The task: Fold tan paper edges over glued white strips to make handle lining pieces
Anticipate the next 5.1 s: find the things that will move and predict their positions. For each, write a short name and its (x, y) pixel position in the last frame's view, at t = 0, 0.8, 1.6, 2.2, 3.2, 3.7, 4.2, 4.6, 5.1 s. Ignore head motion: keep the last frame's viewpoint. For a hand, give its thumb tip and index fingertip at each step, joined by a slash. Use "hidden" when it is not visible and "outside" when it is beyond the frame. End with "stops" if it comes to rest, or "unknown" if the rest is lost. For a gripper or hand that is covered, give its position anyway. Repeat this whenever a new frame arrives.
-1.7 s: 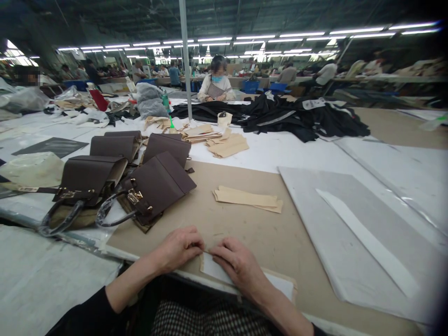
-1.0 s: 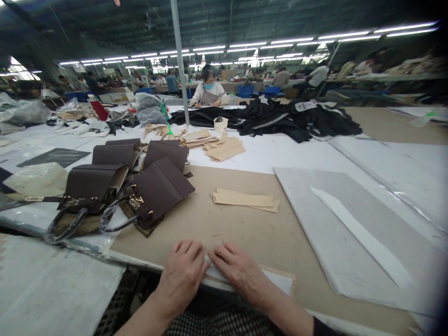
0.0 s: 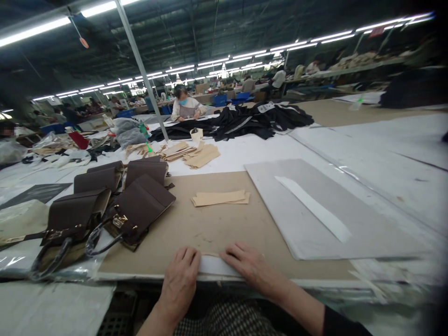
tan paper strip with white backing: (218, 266) (228, 267) (233, 268) (241, 270) (234, 269) (234, 270) (233, 269) (230, 265) (228, 268)
left hand: (194, 264)/(201, 257) (200, 267)/(211, 254) (230, 262)/(236, 256) (234, 271)/(242, 259) (252, 270)/(263, 266) (260, 265)/(268, 260) (262, 273)/(271, 265) (254, 272)/(259, 254) (207, 281)/(204, 255)
right hand: (229, 267)/(221, 259) (239, 265)/(230, 258) (241, 265)/(234, 258) (253, 268)/(247, 261) (264, 265)/(269, 269) (281, 282)/(269, 271) (282, 280)/(270, 270) (267, 275)/(258, 253) (256, 282)/(252, 256)

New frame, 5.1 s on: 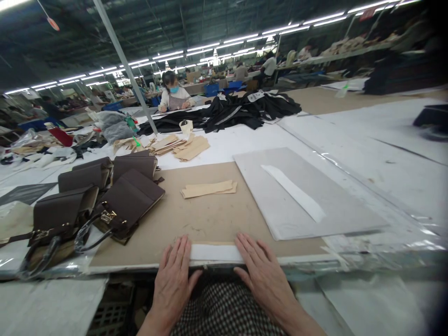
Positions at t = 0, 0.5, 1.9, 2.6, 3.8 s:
tan paper strip with white backing: (214, 252) (223, 258) (221, 256) (217, 256) (205, 268)
left hand: (195, 266)/(192, 242) (218, 265)/(221, 244) (226, 269)/(232, 249) (222, 256)/(225, 250) (171, 253)/(174, 259)
right hand: (239, 262)/(235, 240) (244, 263)/(235, 246) (242, 267)/(230, 254) (240, 252)/(235, 241) (232, 269)/(233, 274)

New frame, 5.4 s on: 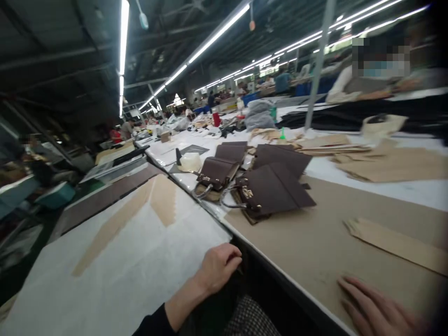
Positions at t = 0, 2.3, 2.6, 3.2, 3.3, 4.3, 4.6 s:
tan paper strip: hidden (447, 252) (422, 281) outside outside outside outside

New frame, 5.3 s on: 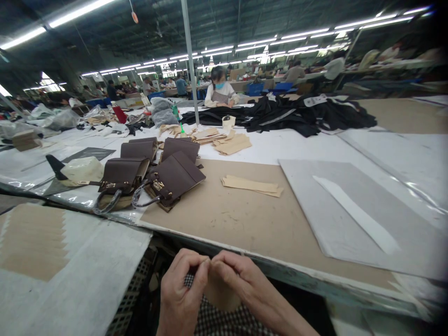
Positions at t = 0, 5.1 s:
tan paper strip: (221, 289) (250, 241)
left hand: (207, 264)/(208, 271) (222, 227)/(218, 219)

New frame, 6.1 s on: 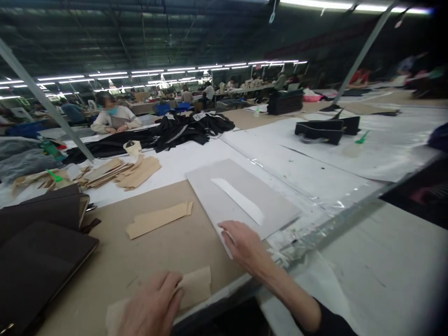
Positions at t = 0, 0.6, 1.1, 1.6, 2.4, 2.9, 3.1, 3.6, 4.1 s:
tan paper strip: (165, 301) (173, 294) (179, 288) stops
white lining strip: (239, 199) (239, 198) (242, 198) (225, 190) outside outside outside (164, 306) (163, 300)
left hand: (179, 290)/(184, 288) (253, 208)/(245, 204) (237, 191)/(235, 195) (230, 190)/(231, 192) outside outside outside (137, 317)/(134, 304) (137, 308)/(134, 297)
right hand: (228, 233)/(218, 228) (298, 235)/(288, 230) (270, 210)/(259, 207) (226, 199)/(226, 193) outside outside outside (203, 279)/(208, 284) (202, 281)/(210, 282)

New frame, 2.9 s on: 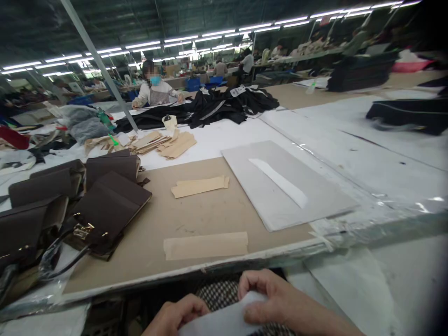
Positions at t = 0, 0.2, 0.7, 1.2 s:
white lining strip: (221, 321) (218, 312) (209, 251) (206, 247)
left hand: outside/(202, 329) (200, 324)/(196, 309) (191, 251)/(184, 243) (188, 246)/(183, 239)
right hand: (248, 324)/(247, 308) (252, 311)/(254, 306) (243, 240)/(247, 245) (240, 242)/(247, 245)

